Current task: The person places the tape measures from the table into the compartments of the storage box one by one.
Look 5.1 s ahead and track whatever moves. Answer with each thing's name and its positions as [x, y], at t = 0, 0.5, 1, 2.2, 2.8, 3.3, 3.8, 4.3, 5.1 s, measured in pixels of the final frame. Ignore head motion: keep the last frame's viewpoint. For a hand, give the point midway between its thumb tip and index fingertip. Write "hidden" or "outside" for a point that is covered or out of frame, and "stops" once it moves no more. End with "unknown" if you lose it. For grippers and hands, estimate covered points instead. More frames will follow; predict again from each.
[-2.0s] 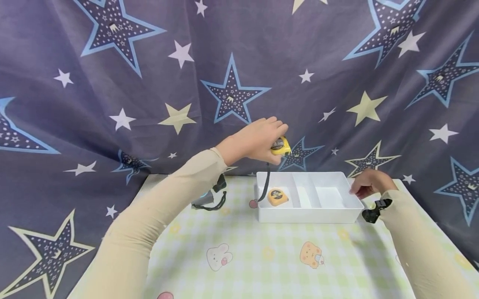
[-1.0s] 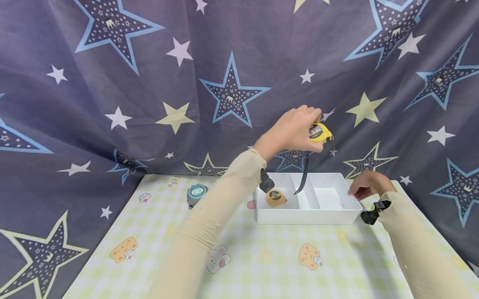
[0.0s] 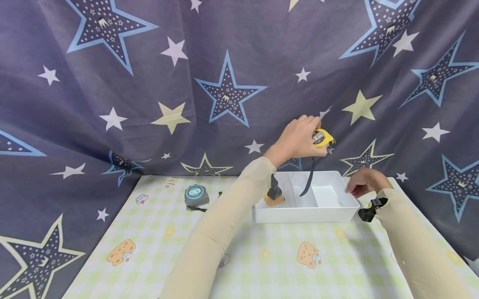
yellow tape measure with black strap: [322, 139] [314, 165] [307, 176] [308, 186] [307, 186] [306, 187] stops
left hand: [314, 141] [307, 164] [302, 173] [304, 184] [302, 184] [300, 185] stops

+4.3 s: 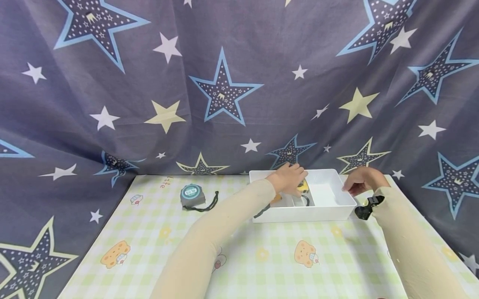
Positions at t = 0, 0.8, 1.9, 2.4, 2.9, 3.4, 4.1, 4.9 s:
left hand: [297, 183] [295, 185] [295, 186] [294, 187] [294, 185] [295, 181] [293, 179] [248, 171]

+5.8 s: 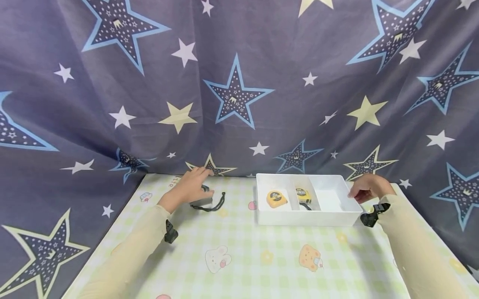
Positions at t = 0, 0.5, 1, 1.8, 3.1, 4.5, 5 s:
left hand: [209, 182] [199, 189] stops

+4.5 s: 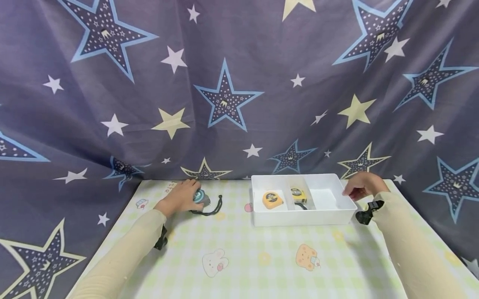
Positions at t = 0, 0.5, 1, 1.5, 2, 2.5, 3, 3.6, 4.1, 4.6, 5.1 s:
grey and teal tape measure with black strap: [201, 198] [200, 197] [201, 198] [204, 195] [209, 183] [218, 173] [238, 164] [269, 158] [293, 142] [323, 128] [337, 131]
left hand: [197, 195] [197, 195] [197, 196] [200, 194] [206, 183] [214, 172] [235, 163] [265, 157] [288, 141] [316, 126] [331, 128]

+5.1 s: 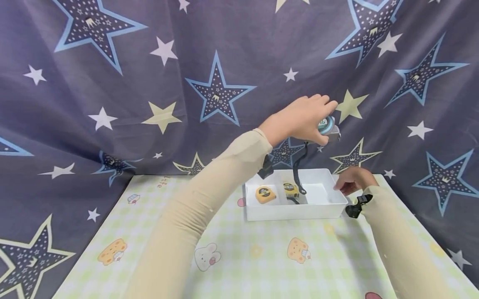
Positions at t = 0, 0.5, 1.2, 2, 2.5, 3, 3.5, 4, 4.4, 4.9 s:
grey and teal tape measure with black strap: [329, 127] [336, 134] [337, 142] [325, 160] [323, 166] [326, 169] [326, 174] [324, 177] [322, 178] [321, 182]
left hand: [324, 124] [328, 133] [330, 141] [318, 160] [319, 164] [321, 168] [321, 170] [318, 175] [317, 176] [315, 178]

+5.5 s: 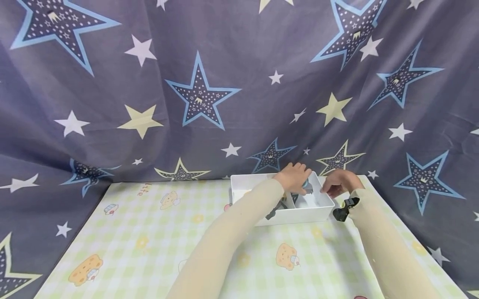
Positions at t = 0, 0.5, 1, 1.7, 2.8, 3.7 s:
grey and teal tape measure with black strap: [307, 186] [309, 186] [308, 187] [308, 188] [308, 192] [304, 197]
left hand: [301, 182] [303, 181] [303, 183] [301, 184] [301, 188] [297, 193]

